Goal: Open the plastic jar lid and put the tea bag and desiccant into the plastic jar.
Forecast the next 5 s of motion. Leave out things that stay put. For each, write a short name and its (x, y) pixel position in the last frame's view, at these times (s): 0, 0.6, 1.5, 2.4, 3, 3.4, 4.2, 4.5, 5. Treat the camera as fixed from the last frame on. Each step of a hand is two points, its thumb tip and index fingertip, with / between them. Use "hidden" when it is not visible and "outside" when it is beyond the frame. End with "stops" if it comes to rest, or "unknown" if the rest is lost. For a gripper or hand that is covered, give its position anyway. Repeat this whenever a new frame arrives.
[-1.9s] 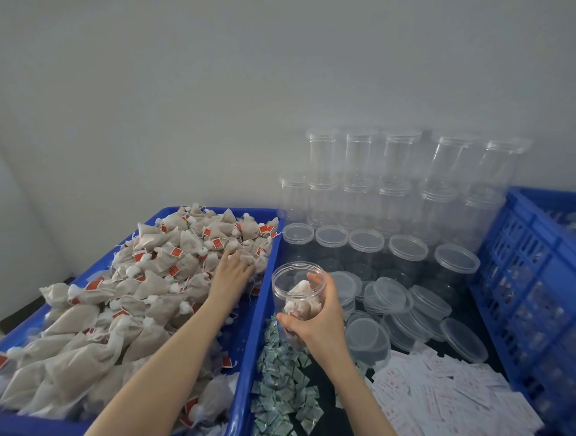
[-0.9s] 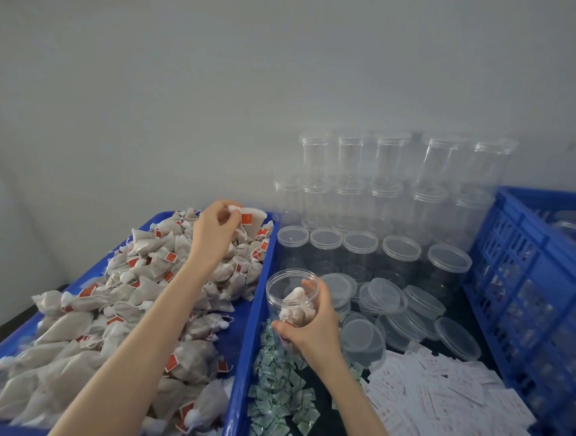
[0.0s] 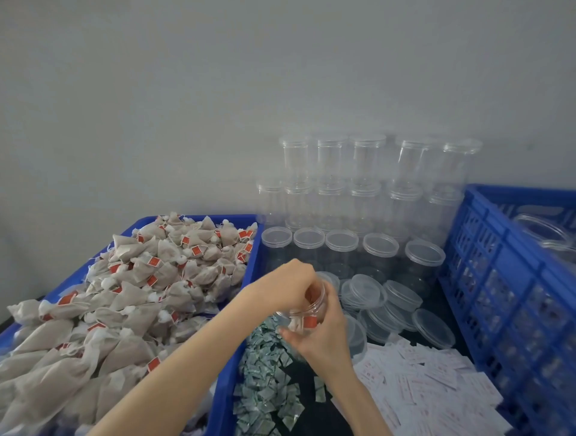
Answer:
clear plastic jar: (303, 315) (340, 331) (354, 352) (370, 367) (447, 351) (466, 347) (456, 345) stops
white tea bag with red tag: (307, 319) (344, 333) (358, 356) (373, 372) (451, 360) (469, 355) (462, 355) stops
small green desiccant packet: hidden hidden hidden (368, 352) (443, 346) (460, 343) (450, 342) stops
left hand: (307, 297)/(313, 300) (323, 269)/(328, 266) (309, 329)/(306, 328) (355, 339)/(365, 344) (397, 364)/(398, 359) (415, 366)/(416, 360) (390, 407)/(402, 391) (382, 398)/(397, 392) (371, 405)/(384, 388)
right hand: (274, 333)/(308, 279) (313, 354)/(349, 301) (330, 376)/(363, 323) (337, 389)/(373, 329) (410, 362)/(460, 321) (426, 352)/(483, 321) (419, 356)/(473, 322) stops

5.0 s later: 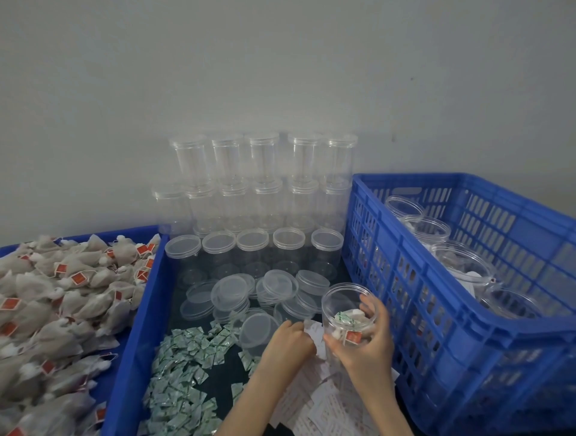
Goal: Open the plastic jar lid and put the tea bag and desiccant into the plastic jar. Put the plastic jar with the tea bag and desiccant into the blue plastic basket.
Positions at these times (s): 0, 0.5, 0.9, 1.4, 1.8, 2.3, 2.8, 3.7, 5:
clear plastic jar: (348, 319) (341, 322) (327, 325) (319, 305) (330, 254) (455, 162) (481, 242) (470, 250) hidden
white tea bag with red tag: (352, 327) (344, 330) (332, 339) hidden hidden hidden hidden hidden hidden
white printed paper slip: (313, 333) (297, 288) (331, 321) (323, 296) hidden hidden hidden hidden hidden
left hand: (287, 396)/(296, 376) (288, 290)/(290, 292) (315, 326)/(328, 319) (333, 313)/(295, 246) (364, 261)/(299, 191) (365, 256)/(379, 240) (374, 267)/(393, 262) (360, 272)/(375, 265) (252, 290)/(262, 284)
right hand: (319, 339)/(358, 294) (312, 345)/(349, 299) (299, 353)/(331, 301) (306, 328)/(329, 269) (304, 241)/(343, 185) (462, 110)/(483, 116) (472, 212)/(497, 233) (456, 218)/(469, 210) (276, 253)/(286, 232)

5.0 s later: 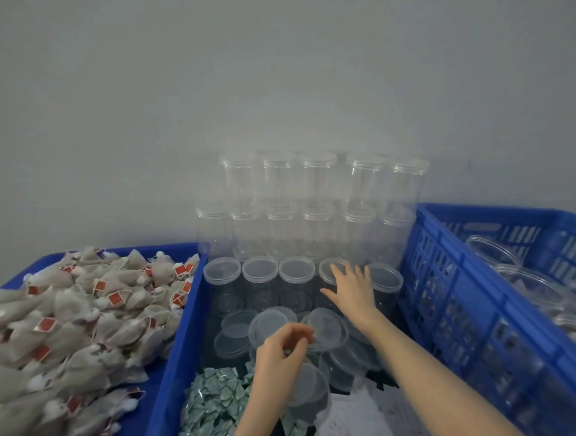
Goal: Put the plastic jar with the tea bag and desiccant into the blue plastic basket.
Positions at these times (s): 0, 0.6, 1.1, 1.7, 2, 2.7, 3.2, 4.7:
clear plastic jar: (332, 291) (331, 278) (312, 317) (313, 374) (334, 357) (316, 386) (316, 382) (353, 349)
translucent round jar lid: (336, 271) (337, 256) (304, 277) (318, 332) (335, 320) (318, 350) (309, 353) (317, 302)
left hand: (302, 339)/(315, 335) (309, 329)/(313, 313) (330, 318)/(293, 269) (349, 351)/(313, 298) (349, 351)/(301, 285) (334, 376)/(323, 309) (344, 337)/(297, 310) (337, 306)/(304, 274)
right hand: (322, 288)/(334, 264) (332, 275)/(336, 245) (311, 344)/(339, 264) (281, 397)/(313, 340) (303, 373)/(335, 324) (299, 411)/(327, 336) (302, 400)/(334, 330) (331, 381)/(379, 331)

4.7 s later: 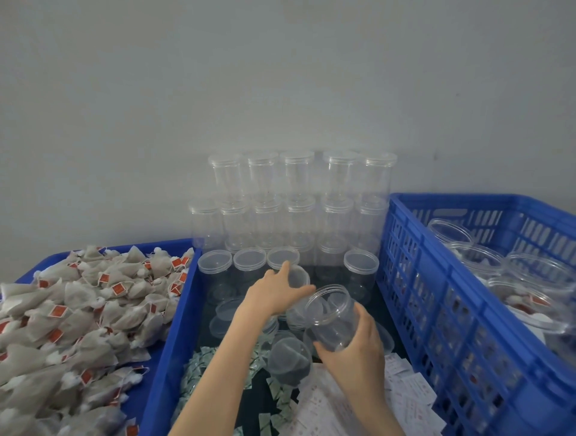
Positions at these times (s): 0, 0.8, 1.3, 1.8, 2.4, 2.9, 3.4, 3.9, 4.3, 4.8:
clear plastic jar: (329, 321) (293, 329) (206, 348) (195, 358) (182, 361) (200, 352) (201, 351) (203, 354) (197, 361) (199, 360)
translucent round jar lid: (293, 279) (256, 306) (278, 321) stops
white tea bag with red tag: hidden hidden hidden (138, 311) (109, 256) (193, 338) (202, 371) (204, 374) stops
white tea bag with red tag: hidden hidden hidden hidden hidden hidden hidden hidden (133, 280) (158, 281)
left hand: (314, 284)/(287, 259) (274, 299)/(265, 282) (156, 322)/(154, 313) (125, 301)/(132, 300) (84, 244)/(99, 235) (192, 319)/(207, 319) (153, 363)/(156, 345) (151, 340)/(152, 330) (139, 282)/(143, 268) (166, 278)/(177, 267)
right hand: (310, 348)/(351, 304) (267, 355)/(305, 301) (178, 392)/(214, 323) (171, 401)/(205, 330) (158, 403)/(190, 334) (172, 398)/(205, 327) (175, 397)/(212, 325) (176, 403)/(214, 326) (173, 408)/(206, 336) (172, 406)/(210, 329)

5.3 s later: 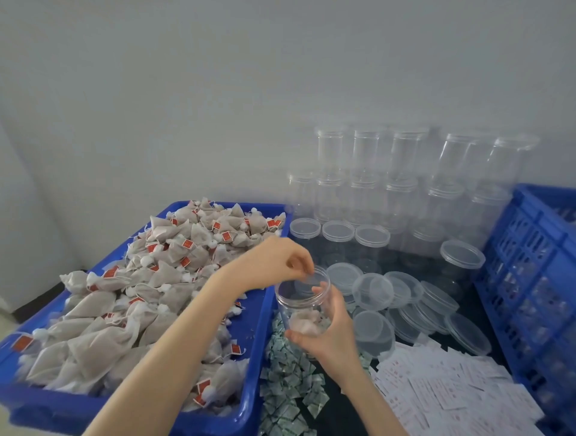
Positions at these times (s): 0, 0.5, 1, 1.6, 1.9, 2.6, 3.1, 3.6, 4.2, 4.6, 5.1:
white tea bag with red tag: hidden hidden (236, 289) (296, 274) (299, 314) (302, 317) (302, 320) (297, 322) hidden hidden hidden
white tea bag with red tag: hidden hidden hidden hidden hidden hidden hidden (234, 221) (311, 298) (315, 306) (323, 309)
left hand: (306, 276)/(313, 277) (233, 308)/(236, 304) (233, 283)/(238, 275) (295, 256)/(305, 255) (296, 275)/(304, 277) (213, 273)/(218, 268) (199, 267)/(207, 262) (223, 204)/(229, 199) (306, 279)/(312, 292) (305, 268)/(318, 271) (231, 311)/(232, 291)
right hand: (282, 337)/(313, 282) (277, 339)/(309, 284) (276, 341)/(307, 285) (275, 335)/(304, 283) (278, 332)/(308, 281) (281, 336)/(309, 285) (281, 339)/(310, 286) (272, 341)/(301, 289) (279, 335)/(306, 285) (281, 333)/(310, 282) (288, 334)/(320, 285)

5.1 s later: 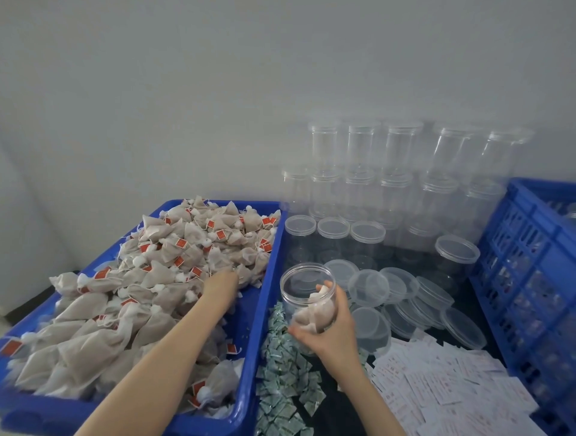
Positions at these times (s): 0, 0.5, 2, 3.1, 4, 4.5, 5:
clear plastic jar: (309, 303) (310, 306) (355, 315) (396, 327) (419, 339) (473, 341) (511, 345)
white tea bag with red tag: (319, 307) (320, 311) (367, 328) (410, 346) hidden hidden hidden
white tea bag with red tag: hidden (225, 257) (350, 307) (389, 320) (408, 344) (463, 336) (500, 339)
small green desiccant packet: hidden hidden hidden hidden (420, 327) (471, 336) (508, 339)
left hand: (227, 310)/(227, 290) (217, 249)/(220, 245) (355, 277)/(366, 277) (300, 318)/(301, 307) (413, 317)/(420, 320) (432, 274)/(444, 272) (441, 378)/(429, 371)
right hand: (283, 333)/(315, 283) (285, 335)/(318, 286) (328, 346)/(360, 295) (371, 361)/(401, 309) (384, 368)/(424, 312) (439, 372)/(481, 326) (465, 368)/(527, 332)

